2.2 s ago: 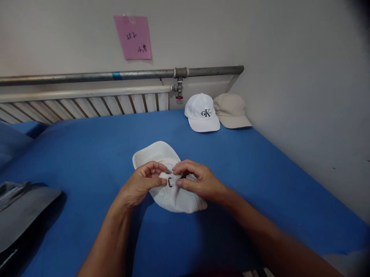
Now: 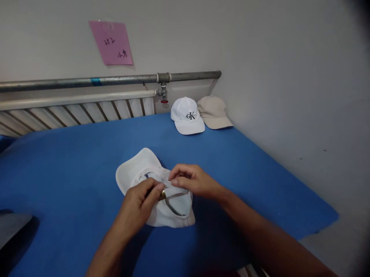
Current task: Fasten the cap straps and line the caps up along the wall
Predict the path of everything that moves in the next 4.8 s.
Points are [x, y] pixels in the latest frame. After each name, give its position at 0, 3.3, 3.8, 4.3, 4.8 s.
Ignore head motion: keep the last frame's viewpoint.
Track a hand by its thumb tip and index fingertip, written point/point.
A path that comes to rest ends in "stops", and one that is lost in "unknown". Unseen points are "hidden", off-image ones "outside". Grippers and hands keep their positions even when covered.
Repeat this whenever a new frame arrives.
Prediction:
white cap with navy polo logo: [156, 187] [129, 216] [129, 216] [151, 191] [154, 183]
right hand: [171, 184]/[170, 184] [164, 200]/[158, 199] [164, 202]/[158, 199] [172, 177]/[171, 176] [173, 172]/[172, 171]

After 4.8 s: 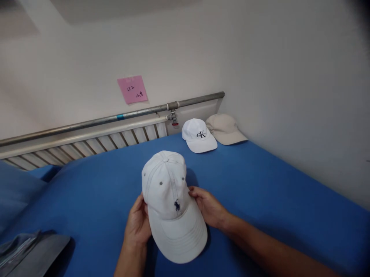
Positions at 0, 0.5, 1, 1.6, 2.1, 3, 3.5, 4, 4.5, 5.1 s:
white cap with navy polo logo: [172, 205] [173, 208] [180, 212] [155, 199] [162, 171] [172, 143] stops
left hand: [148, 194]/[149, 189] [157, 198]/[161, 192] [164, 202]/[167, 198] [138, 196]/[137, 184] [145, 192]/[150, 186] [153, 189]/[157, 185] [156, 189]/[159, 185] [156, 187]/[160, 184] [158, 185]/[161, 184] [108, 210]/[108, 210]
right hand: [189, 194]/[188, 192] [190, 186]/[182, 180] [199, 169]/[185, 175] [186, 209]/[176, 198] [183, 179]/[177, 171] [182, 149]/[184, 148] [186, 156]/[185, 151] [174, 161]/[169, 161] [175, 166]/[169, 163] [166, 195]/[161, 197]

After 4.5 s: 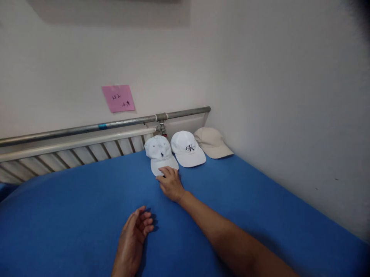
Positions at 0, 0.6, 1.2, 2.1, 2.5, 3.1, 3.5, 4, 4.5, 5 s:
gray cap with Always lettering: outside outside [36, 228] [175, 224] [155, 217] [153, 219] [153, 216] [149, 216] stops
left hand: [141, 209]/[145, 207] [71, 251]/[72, 251] outside [153, 230]/[158, 221] [126, 219]/[131, 210] outside/[151, 273] [149, 245]/[150, 245] [142, 238]/[145, 230] [148, 232]/[149, 233] [152, 236]/[153, 234]
right hand: [161, 183]/[156, 179] [150, 222]/[145, 224] [157, 222]/[150, 219] [182, 206]/[179, 201] [172, 210]/[165, 199] outside [159, 236]/[157, 226] [160, 237]/[156, 233] [162, 225]/[158, 223] [159, 235]/[158, 231]

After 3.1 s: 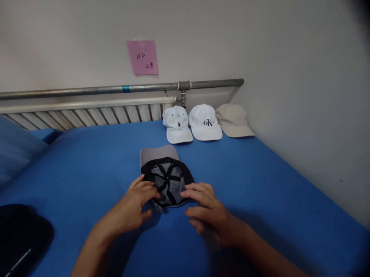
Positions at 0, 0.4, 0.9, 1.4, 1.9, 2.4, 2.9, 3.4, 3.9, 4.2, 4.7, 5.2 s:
gray cap with Always lettering: [164, 177] [169, 175] [165, 168] stops
left hand: [151, 211]/[165, 200] [165, 183]/[165, 184] [159, 178]/[162, 174] [164, 176]/[165, 178] [167, 179]/[167, 179] [167, 179]/[168, 177] [171, 184]/[168, 179] [171, 184]/[169, 181] [167, 189]/[169, 190] [167, 188]/[165, 191] [170, 187]/[167, 188] [171, 188]/[168, 189]
right hand: [192, 220]/[184, 219] [173, 179]/[172, 173] [174, 180]/[170, 177] [176, 174]/[172, 173] [173, 180]/[172, 178] [173, 181]/[173, 178] [174, 184]/[172, 177] [174, 182]/[175, 179] [175, 180]/[177, 178] [177, 178]/[179, 177] [173, 183]/[173, 182] [175, 186]/[174, 186]

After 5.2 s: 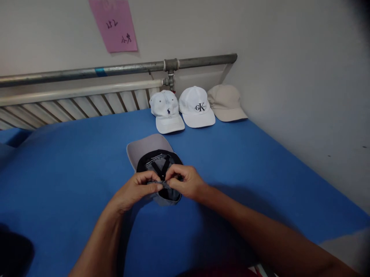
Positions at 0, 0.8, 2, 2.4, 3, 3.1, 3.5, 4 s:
left hand: [163, 185]/[160, 186] [166, 194]/[164, 193] [160, 181]/[156, 185] [150, 185]/[146, 186] [159, 195]/[155, 194] [159, 195]/[155, 192] [157, 190]/[153, 187] [157, 185]/[157, 191]
right hand: [168, 181]/[167, 181] [168, 192]/[168, 186] [165, 186]/[159, 181] [166, 187]/[160, 184] [169, 189]/[159, 185] [169, 186]/[162, 184] [171, 176]/[170, 179] [173, 180]/[170, 176]

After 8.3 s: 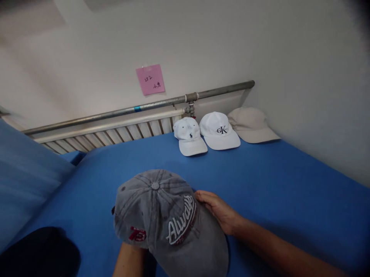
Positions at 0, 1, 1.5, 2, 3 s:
gray cap with Always lettering: [171, 223] [169, 222] [165, 216] [166, 206] [158, 147]
right hand: [194, 198]/[198, 201] [194, 199]/[192, 203] [205, 215]/[195, 209] [195, 201]/[185, 189] [166, 149]/[164, 151]

